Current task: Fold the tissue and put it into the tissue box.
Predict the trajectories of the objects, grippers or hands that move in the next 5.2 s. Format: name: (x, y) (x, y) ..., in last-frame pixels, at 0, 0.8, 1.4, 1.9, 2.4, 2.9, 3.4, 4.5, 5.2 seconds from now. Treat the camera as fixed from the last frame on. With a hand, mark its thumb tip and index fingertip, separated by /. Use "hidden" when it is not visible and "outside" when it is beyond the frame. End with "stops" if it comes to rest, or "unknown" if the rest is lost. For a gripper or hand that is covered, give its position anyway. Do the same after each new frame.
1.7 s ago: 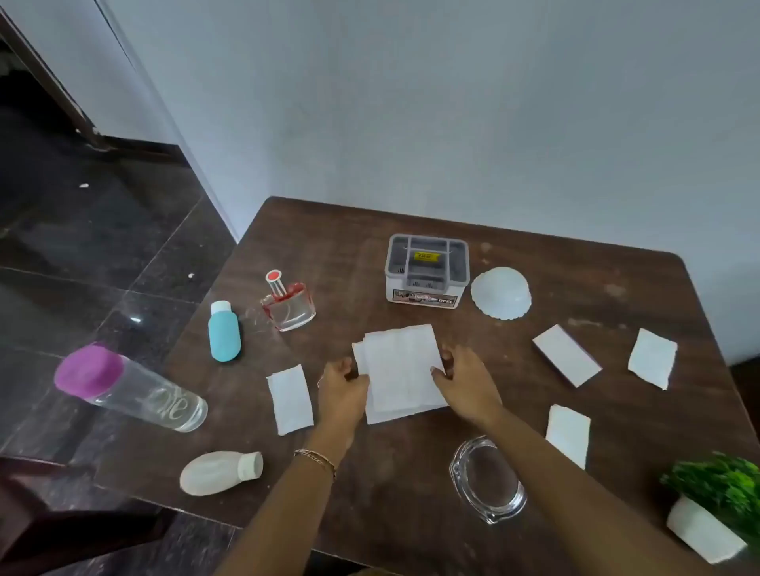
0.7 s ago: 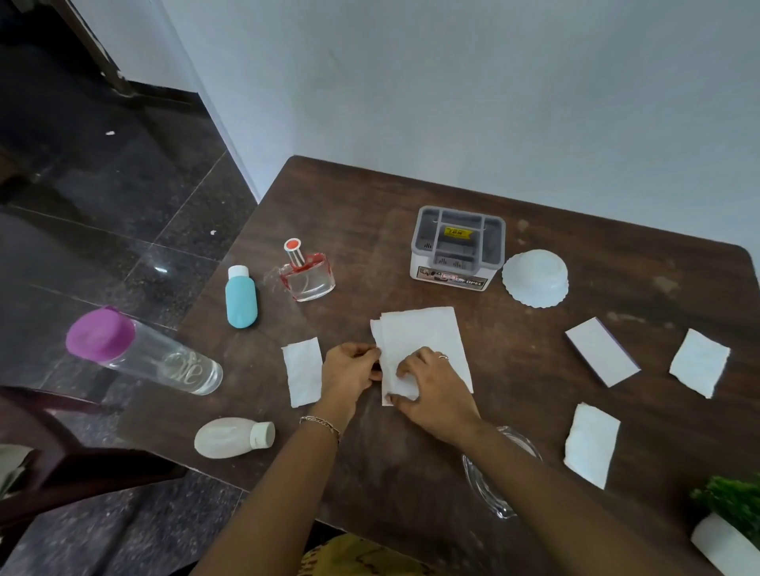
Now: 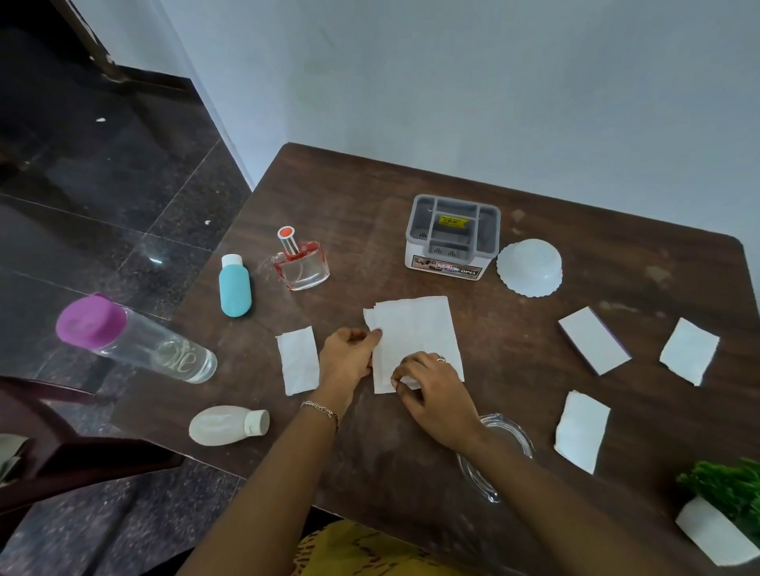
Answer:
large white tissue stack: (416, 338) (405, 344) (428, 304) (450, 213) (447, 197) (451, 204) (453, 217) stops
left hand: (379, 328)/(369, 334) (401, 347)/(399, 340) (417, 291)/(436, 294) (458, 223)/(451, 211) (450, 199)/(439, 187) (445, 200)/(441, 192) (444, 208)/(436, 202) (451, 209)/(434, 179) (445, 215)/(434, 190)
right hand: (396, 382)/(394, 377) (421, 363)/(431, 322) (442, 318)/(446, 315) (474, 234)/(475, 214) (472, 212)/(475, 208) (465, 210)/(472, 198) (470, 212)/(474, 194) (472, 207)/(477, 186) (471, 225)/(479, 206)

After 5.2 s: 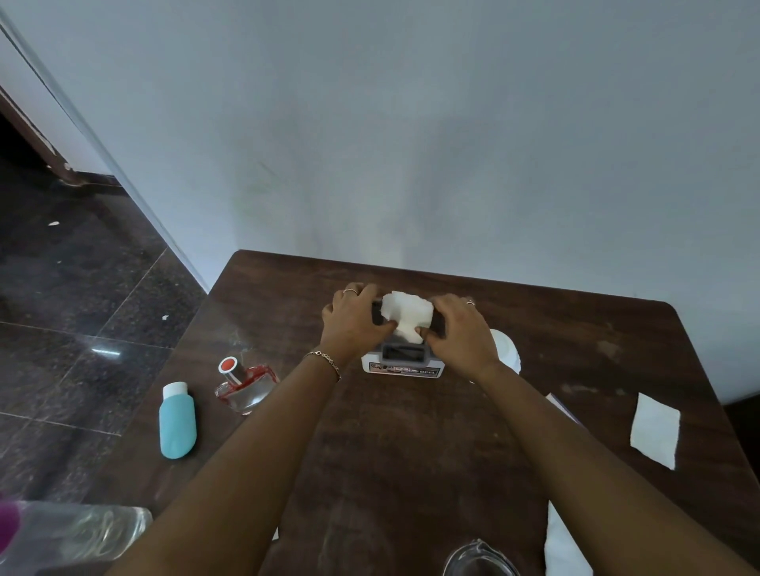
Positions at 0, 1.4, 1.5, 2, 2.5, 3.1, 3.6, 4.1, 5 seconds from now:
large white tissue stack: (407, 315) (410, 299) stops
small white tissue: (275, 534) (239, 524) (243, 524) (286, 491) (406, 350) (408, 329) (409, 328) (407, 335) (408, 325)
left hand: (394, 321)/(381, 295) (235, 522)/(216, 501) (242, 519)/(219, 499) (285, 469)/(274, 461) (397, 350)/(389, 351) (393, 325)/(394, 322) (397, 317)/(390, 308) (398, 323)/(394, 319) (390, 327)/(389, 315)
right hand: (421, 329)/(426, 309) (268, 516)/(259, 480) (271, 511)/(260, 482) (297, 480)/(308, 437) (412, 349)/(415, 330) (420, 326)/(415, 318) (419, 327)/(426, 313) (420, 324)/(419, 311) (417, 332)/(428, 313)

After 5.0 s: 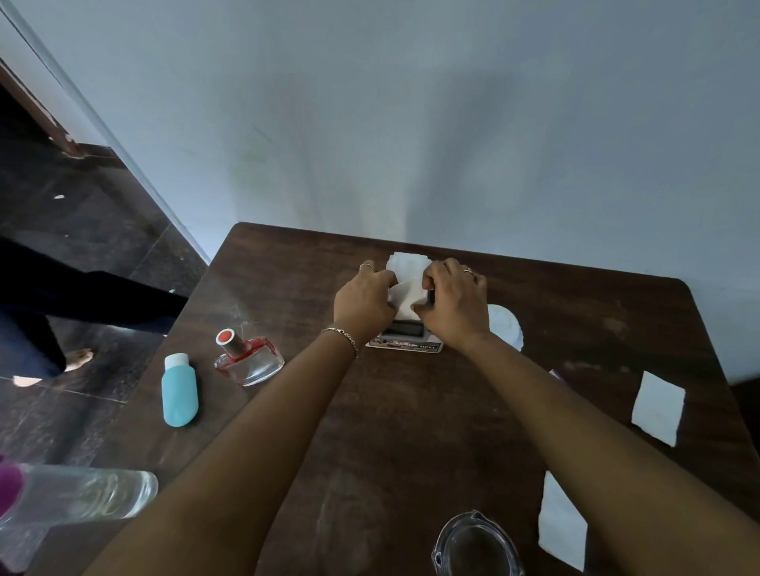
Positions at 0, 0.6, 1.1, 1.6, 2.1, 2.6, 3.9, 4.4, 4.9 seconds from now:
small white tissue: (560, 523) (560, 523) (560, 523) (560, 523) (560, 523) (560, 523) (586, 536) (588, 521) (449, 407)
left hand: (390, 301)/(389, 289) (398, 295)/(393, 289) (395, 299)/(402, 280) (396, 301)/(396, 277) (404, 302)/(401, 280) (400, 302)/(401, 295) (557, 512)/(535, 480) (554, 487)/(535, 471) (430, 391)/(426, 385)
right hand: (417, 306)/(429, 287) (414, 308)/(439, 274) (418, 304)/(435, 273) (416, 308)/(435, 274) (415, 321)/(439, 277) (418, 321)/(438, 289) (564, 507)/(593, 478) (568, 488)/(593, 461) (452, 387)/(453, 377)

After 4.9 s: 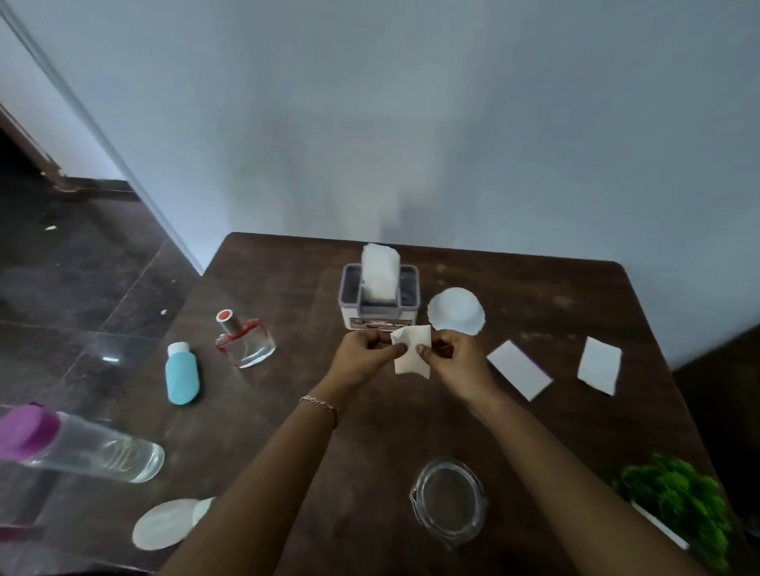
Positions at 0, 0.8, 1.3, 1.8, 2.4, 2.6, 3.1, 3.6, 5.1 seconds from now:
small white tissue: (412, 352) (382, 286) (379, 280) (383, 295) (379, 297) (378, 298) (377, 309) stops
small white tissue: (600, 365) (600, 365) (600, 365) (600, 365) (600, 365) (600, 365) (600, 365) (600, 365) (547, 309)
left hand: (400, 350)/(398, 347) (372, 285)/(367, 280) (373, 298)/(361, 280) (371, 304)/(362, 285) (372, 294)/(365, 286) (368, 295)/(362, 285) (369, 292)/(366, 267) (502, 327)/(500, 302) (543, 329)/(545, 333)
right hand: (418, 346)/(420, 339) (390, 282)/(395, 276) (389, 275)/(392, 276) (394, 298)/(391, 280) (387, 296)/(392, 284) (389, 299)/(394, 287) (404, 298)/(410, 279) (558, 342)/(566, 327) (559, 310)/(559, 307)

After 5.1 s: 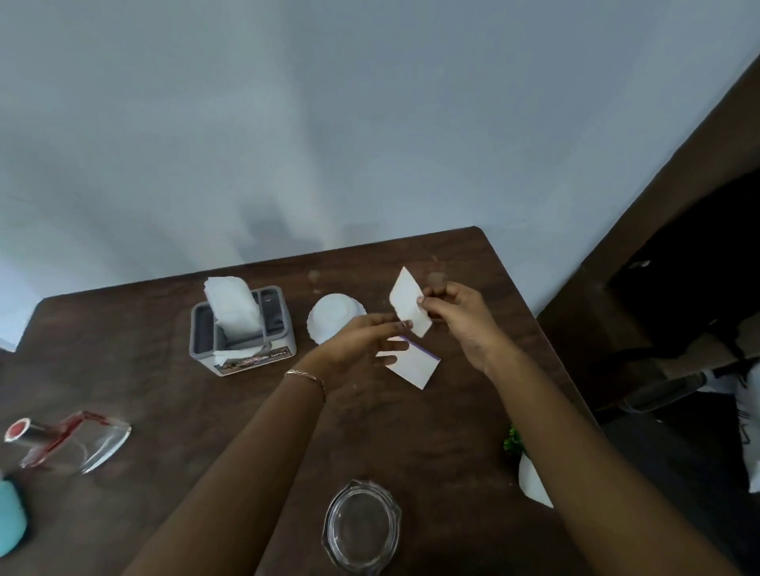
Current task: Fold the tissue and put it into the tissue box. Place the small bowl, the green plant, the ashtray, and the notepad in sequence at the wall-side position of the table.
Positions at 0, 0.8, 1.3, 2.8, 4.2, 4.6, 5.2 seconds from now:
small white tissue: (410, 302) (217, 311) (231, 318) (239, 342) (219, 288) stops
grey and white tissue box: (243, 333) (243, 333) (243, 333) (243, 333) (233, 275) (227, 276) (226, 275)
left hand: (408, 325)/(413, 327) (191, 315)/(192, 320) (209, 316)/(206, 317) (227, 335)/(229, 325) (192, 281)/(200, 283) (191, 309)/(184, 303) (270, 471)/(269, 470)
right hand: (419, 301)/(417, 298) (236, 314)/(235, 302) (253, 331)/(250, 314) (272, 326)/(276, 304) (241, 272)/(256, 261) (238, 294)/(250, 271) (328, 447)/(322, 423)

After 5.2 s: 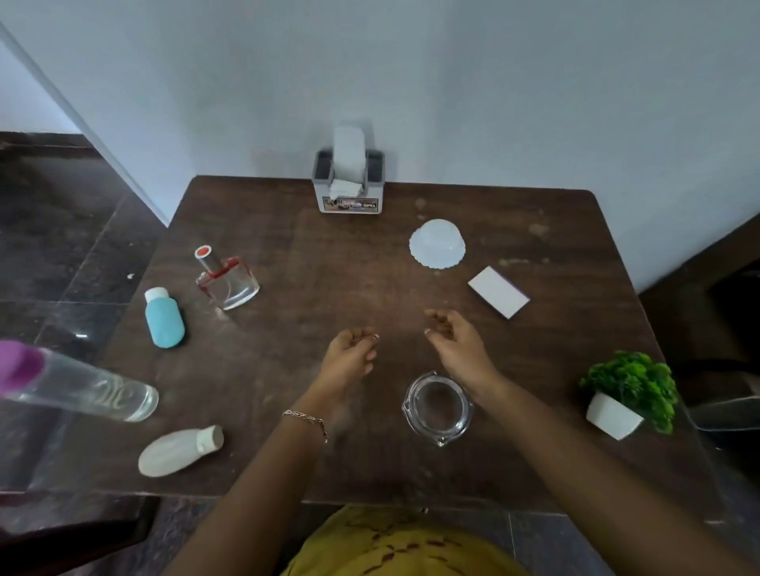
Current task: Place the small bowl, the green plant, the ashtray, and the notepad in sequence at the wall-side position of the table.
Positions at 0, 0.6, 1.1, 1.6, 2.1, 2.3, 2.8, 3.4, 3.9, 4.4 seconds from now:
small white scalloped bowl: (437, 243) (437, 243) (437, 243) (430, 242) (439, 221) (445, 212) (430, 205) (425, 193) stops
left hand: (376, 337)/(378, 334) (394, 364)/(397, 360) (400, 289)/(392, 279) (400, 259)/(393, 254) (412, 246)/(409, 242) (418, 232)/(421, 238) (413, 208)/(408, 208) (411, 199)/(402, 199) (423, 211)/(419, 212) (535, 311)/(538, 308)
right hand: (426, 332)/(423, 313) (441, 373)/(444, 348) (442, 290)/(455, 255) (422, 247)/(431, 214) (439, 206)/(451, 193) (472, 196)/(448, 201) (462, 183)/(439, 199) (443, 198)/(448, 197) (468, 207)/(467, 207) (627, 337)/(629, 323)

